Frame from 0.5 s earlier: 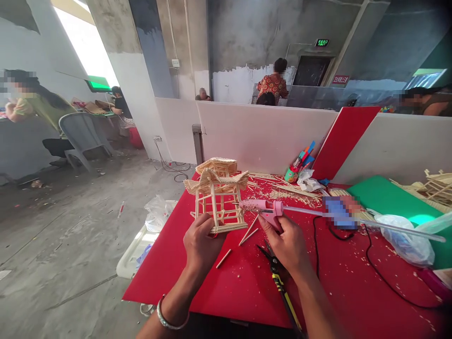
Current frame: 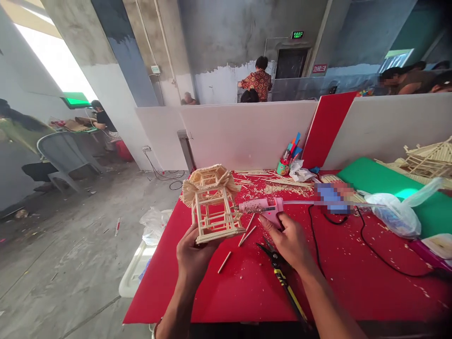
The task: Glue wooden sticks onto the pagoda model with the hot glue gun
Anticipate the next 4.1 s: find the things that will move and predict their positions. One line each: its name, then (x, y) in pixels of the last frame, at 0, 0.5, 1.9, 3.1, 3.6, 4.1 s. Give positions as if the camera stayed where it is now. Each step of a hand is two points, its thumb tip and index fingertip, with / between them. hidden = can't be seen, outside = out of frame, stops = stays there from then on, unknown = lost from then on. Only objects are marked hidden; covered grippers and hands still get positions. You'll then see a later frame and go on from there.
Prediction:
wooden stick pagoda model: (213, 203) (215, 206) (209, 208) (201, 209) (193, 207) (189, 211)
pink hot glue gun: (266, 207) (269, 201) (269, 207) (276, 212) (271, 211) (272, 202)
left hand: (223, 234)/(219, 234) (221, 242)/(216, 237) (197, 238)/(190, 231) (191, 240)/(182, 233) (183, 243)/(174, 234) (174, 240)/(177, 232)
right hand: (262, 217)/(268, 226) (264, 212)/(268, 219) (261, 220)/(272, 220) (269, 225)/(278, 231) (265, 225)/(275, 226) (269, 213)/(277, 208)

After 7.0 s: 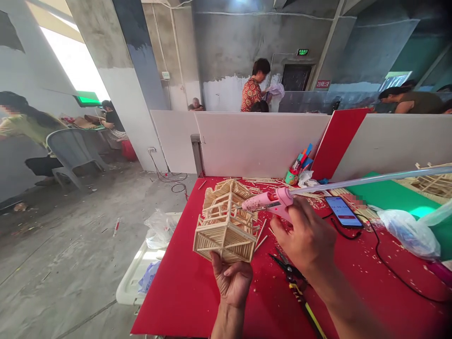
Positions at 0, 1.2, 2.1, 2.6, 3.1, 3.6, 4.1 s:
wooden stick pagoda model: (227, 221) (230, 221) (231, 221) (231, 222) (220, 215) (214, 205) (218, 206)
pink hot glue gun: (272, 202) (279, 205) (281, 207) (280, 212) (292, 216) (303, 213) (297, 209)
left hand: (218, 250)/(220, 241) (220, 252)/(223, 244) (221, 251)/(221, 244) (220, 252)/(223, 246) (212, 255)/(214, 243) (210, 249)/(210, 234) (215, 247)/(214, 233)
right hand: (281, 212)/(281, 202) (288, 216)/(288, 205) (289, 216)/(291, 207) (289, 221)/(288, 205) (297, 225)/(297, 214) (307, 222)/(308, 211) (304, 219)/(305, 209)

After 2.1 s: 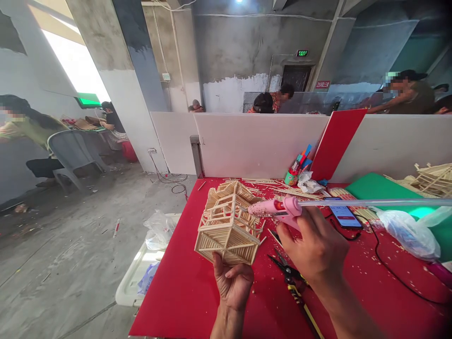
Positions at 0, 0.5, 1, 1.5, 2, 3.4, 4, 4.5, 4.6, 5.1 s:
wooden stick pagoda model: (230, 222) (230, 223) (219, 216) (213, 206) (217, 207) (219, 208) stops
pink hot glue gun: (279, 208) (278, 213) (289, 217) (299, 214) (294, 210) (294, 209) (294, 210) (284, 208) (286, 207) (297, 206)
left hand: (219, 252)/(220, 245) (218, 253)/(221, 247) (210, 256)/(213, 244) (208, 250)/(209, 235) (214, 248)/(213, 234) (215, 250)/(214, 236) (214, 250)/(213, 238) (209, 249)/(215, 233) (211, 248)/(217, 234) (217, 251)/(216, 238)
right hand: (286, 217)/(289, 208) (287, 222)/(286, 206) (295, 226)/(294, 215) (304, 223)/(304, 212) (301, 220)/(302, 210) (302, 219)/(302, 205) (298, 220)/(300, 205) (287, 220)/(289, 212) (288, 219)/(290, 211) (299, 215)/(305, 198)

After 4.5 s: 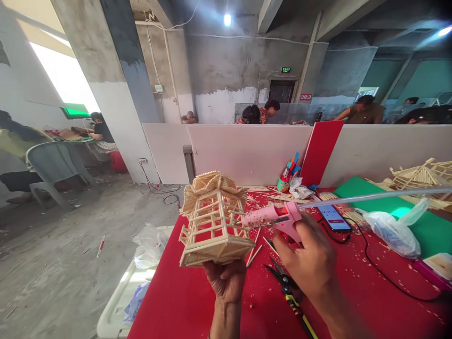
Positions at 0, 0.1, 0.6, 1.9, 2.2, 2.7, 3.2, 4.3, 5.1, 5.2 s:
wooden stick pagoda model: (215, 218) (217, 219) (216, 220) (219, 221) (219, 221) (219, 220) (217, 220) (225, 227) (227, 224) (230, 221)
pink hot glue gun: (277, 216) (279, 215) (289, 213) (286, 215) (289, 216) (297, 217) (295, 216) (289, 221) (300, 222) (307, 223)
left hand: (205, 263)/(211, 246) (206, 262)/(213, 246) (213, 265)/(212, 251) (216, 264)/(211, 251) (216, 265)/(212, 251) (220, 262)/(216, 249) (221, 255)/(210, 247) (208, 242)/(209, 231) (217, 242)/(210, 233) (220, 241)/(214, 235)
right hand: (281, 228)/(282, 219) (282, 227)/(283, 218) (291, 222)/(295, 206) (298, 226)/(294, 212) (297, 225)/(297, 216) (304, 226)/(305, 214) (305, 227)/(304, 217) (306, 234)/(300, 222) (314, 236)/(313, 221) (315, 236)/(318, 220)

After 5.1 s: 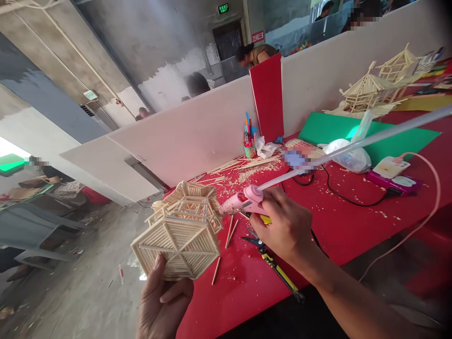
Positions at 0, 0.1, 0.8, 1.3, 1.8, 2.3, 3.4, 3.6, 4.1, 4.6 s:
wooden stick pagoda model: (182, 231) (180, 229) (174, 230) (172, 234) (172, 234) (171, 235) (166, 240) (165, 241) (173, 236) (174, 236)
pink hot glue gun: (244, 201) (249, 200) (246, 208) (243, 212) stops
left hand: (170, 257)/(164, 249) (167, 258)/(166, 252) (162, 285)/(168, 264) (160, 291)/(165, 270) (158, 291)/(164, 268) (158, 295)/(160, 272) (157, 302)/(164, 279) (157, 302)/(160, 284) (166, 291)/(165, 273) (168, 288)/(166, 271)
right hand: (260, 208)/(254, 196) (260, 208)/(257, 193) (262, 215)/(251, 196) (260, 220)/(248, 201) (259, 219)/(248, 205) (260, 219)/(248, 204) (260, 221)/(245, 205) (257, 219)/(248, 206) stops

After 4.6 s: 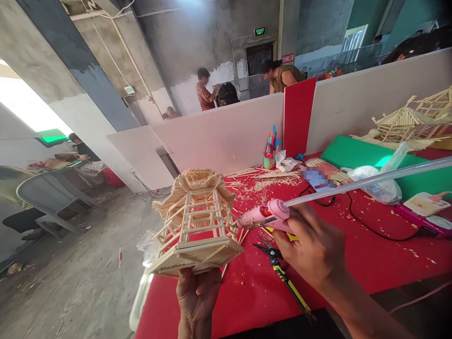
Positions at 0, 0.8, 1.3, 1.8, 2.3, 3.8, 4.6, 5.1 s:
wooden stick pagoda model: (197, 223) (198, 223) (198, 223) (203, 223) (209, 220) (207, 216) (193, 224) (184, 230)
pink hot glue gun: (268, 215) (268, 215) (275, 210) (264, 209) (262, 207) (269, 202) (247, 198) (238, 203)
left hand: (187, 269)/(186, 253) (188, 269)/(187, 253) (191, 266)/(184, 258) (194, 245)/(187, 240) (195, 237)/(192, 227) (196, 240)/(192, 233) (181, 259)/(188, 248) (172, 266)/(179, 251)
right hand: (283, 221)/(277, 210) (281, 221)/(276, 210) (284, 217)/(280, 207) (281, 217)/(275, 207) (277, 216)/(271, 204) (285, 211)/(280, 200) (259, 205)/(256, 197) (250, 209)/(244, 201)

